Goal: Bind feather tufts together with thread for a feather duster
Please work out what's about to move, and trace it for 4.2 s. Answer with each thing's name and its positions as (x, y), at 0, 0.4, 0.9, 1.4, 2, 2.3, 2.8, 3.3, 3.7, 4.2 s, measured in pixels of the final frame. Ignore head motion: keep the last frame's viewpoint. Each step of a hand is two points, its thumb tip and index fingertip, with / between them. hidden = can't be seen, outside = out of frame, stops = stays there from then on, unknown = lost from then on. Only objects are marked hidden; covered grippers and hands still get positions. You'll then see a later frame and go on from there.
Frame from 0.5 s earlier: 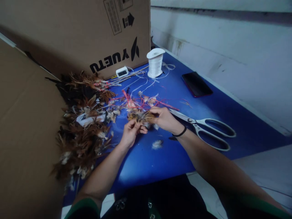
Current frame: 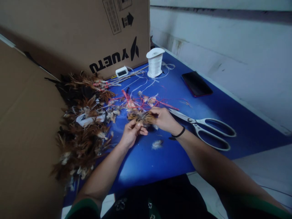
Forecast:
brown feather tuft: (142, 118) (144, 122) (143, 124) (142, 124) (142, 123) (142, 123) (141, 122) (135, 120) (127, 118) (113, 117)
small brown and white feather: (153, 114) (157, 106) (150, 116) (148, 119) (148, 119) (148, 119) (148, 118) (157, 106) stops
left hand: (142, 123)/(142, 126) (138, 122)/(140, 126) (138, 124)/(140, 123) (139, 125)/(140, 123) (139, 125)/(141, 124) (139, 125)/(139, 122) (136, 123)/(139, 122) (133, 121)/(133, 127) (132, 120)/(131, 126) (120, 121)/(121, 124)
right hand: (148, 118)/(148, 120) (153, 107)/(152, 107) (147, 116)/(149, 119) (147, 119)/(147, 121) (146, 118)/(147, 122) (146, 119)/(146, 121) (147, 117)/(146, 119) (155, 107)/(154, 108) (156, 103)/(157, 104) (160, 104)/(157, 104)

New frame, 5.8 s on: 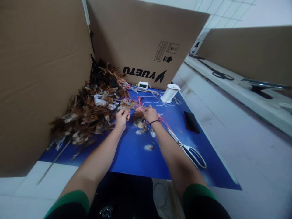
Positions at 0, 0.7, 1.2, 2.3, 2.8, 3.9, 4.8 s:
brown feather tuft: (126, 105) (125, 105) (123, 106) (127, 105) (127, 105) (145, 118) (151, 122)
tangle of pink string: (141, 108) (142, 107) (155, 109) (156, 117) (157, 118) (160, 113) (160, 113)
left hand: (130, 109)/(129, 112) (129, 108)/(128, 111) (128, 108)/(127, 111) (130, 108)/(128, 111) (131, 109)/(129, 111) (147, 122)/(143, 124) (151, 127)/(148, 128)
right hand: (144, 111)/(143, 113) (145, 111)/(142, 110) (171, 105)/(168, 103) (183, 121)/(180, 121) (180, 133)/(180, 133) (153, 123)/(156, 121) (151, 126)/(151, 124)

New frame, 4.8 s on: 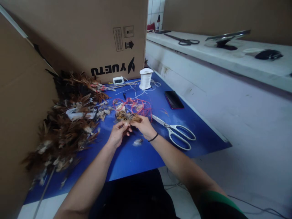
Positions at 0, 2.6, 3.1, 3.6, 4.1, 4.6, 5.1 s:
brown feather tuft: (129, 119) (75, 112) (75, 113) (96, 113) (109, 113) (116, 116) (120, 117)
left hand: (129, 124)/(129, 126) (81, 113)/(80, 117) (79, 113)/(78, 118) (100, 116)/(99, 118) (111, 122)/(112, 122) (114, 121)/(115, 123) (117, 120)/(119, 123)
right hand: (130, 123)/(131, 120) (187, 93)/(188, 90) (189, 84)/(181, 88) (156, 100)/(157, 98) (119, 121)/(115, 117) (121, 126)/(117, 114) (124, 120)/(124, 124)

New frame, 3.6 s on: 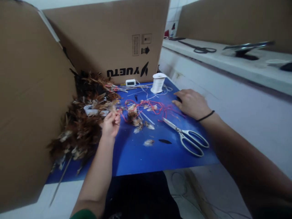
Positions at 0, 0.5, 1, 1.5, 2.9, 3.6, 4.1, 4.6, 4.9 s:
brown feather tuft: (113, 110) (125, 112) (131, 115) (134, 116) (147, 126) (136, 123) (135, 123) (136, 122) (137, 121)
single pink thread: hidden hidden hidden hidden (162, 130) (142, 134) (140, 138) (139, 136) (139, 134)
left hand: (116, 113)/(115, 115) (126, 119)/(127, 120) (129, 119)/(129, 122) (132, 119)/(132, 122) (143, 129)/(145, 130) (134, 121)/(137, 121) (132, 120)/(134, 120) (134, 121)/(134, 122) (135, 122)/(135, 121)
right hand: (169, 104)/(171, 102) (133, 120)/(129, 115) (134, 125)/(131, 113) (138, 119)/(137, 123) (142, 123)/(144, 124) (137, 120)/(134, 121) (136, 121)/(134, 122) (136, 119)/(135, 121) (136, 118)/(135, 121)

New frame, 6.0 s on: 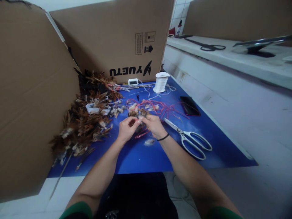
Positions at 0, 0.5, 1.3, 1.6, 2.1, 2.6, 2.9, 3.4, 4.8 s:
brown feather tuft: (141, 117) (140, 117) (140, 119) (138, 124) (141, 125) (142, 127) (143, 129) (144, 127) (138, 127)
single pink thread: (141, 135) (142, 136) (144, 137) (146, 138) (150, 136) (150, 134) (149, 131) (143, 125) (135, 123)
left hand: (139, 121)/(139, 122) (137, 119)/(137, 121) (135, 119)/(134, 120) (137, 119)/(136, 121) (140, 121)/(137, 123) (143, 123)/(138, 124) (146, 125)/(142, 126) (145, 124)/(142, 126) (138, 124)/(135, 125)
right hand: (139, 117)/(148, 122) (138, 118)/(144, 124) (139, 122)/(142, 125) (140, 123)/(142, 126) (142, 122)/(144, 125) (144, 121)/(144, 123) (145, 120)/(145, 122) (145, 118)/(144, 116) (138, 124)/(138, 126)

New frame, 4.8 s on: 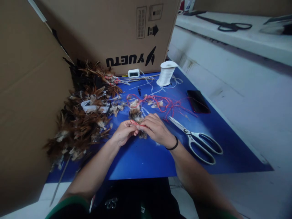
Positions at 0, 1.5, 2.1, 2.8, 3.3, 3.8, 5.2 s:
single pink thread: (137, 126) (140, 127) (141, 126) (141, 126) (140, 126) (139, 126) (140, 120)
left hand: (141, 127)/(137, 127) (140, 128)/(136, 124) (140, 127)/(133, 122) (141, 127)/(133, 121) (139, 125)/(132, 120) (139, 124)/(133, 120) (140, 123)/(137, 119)

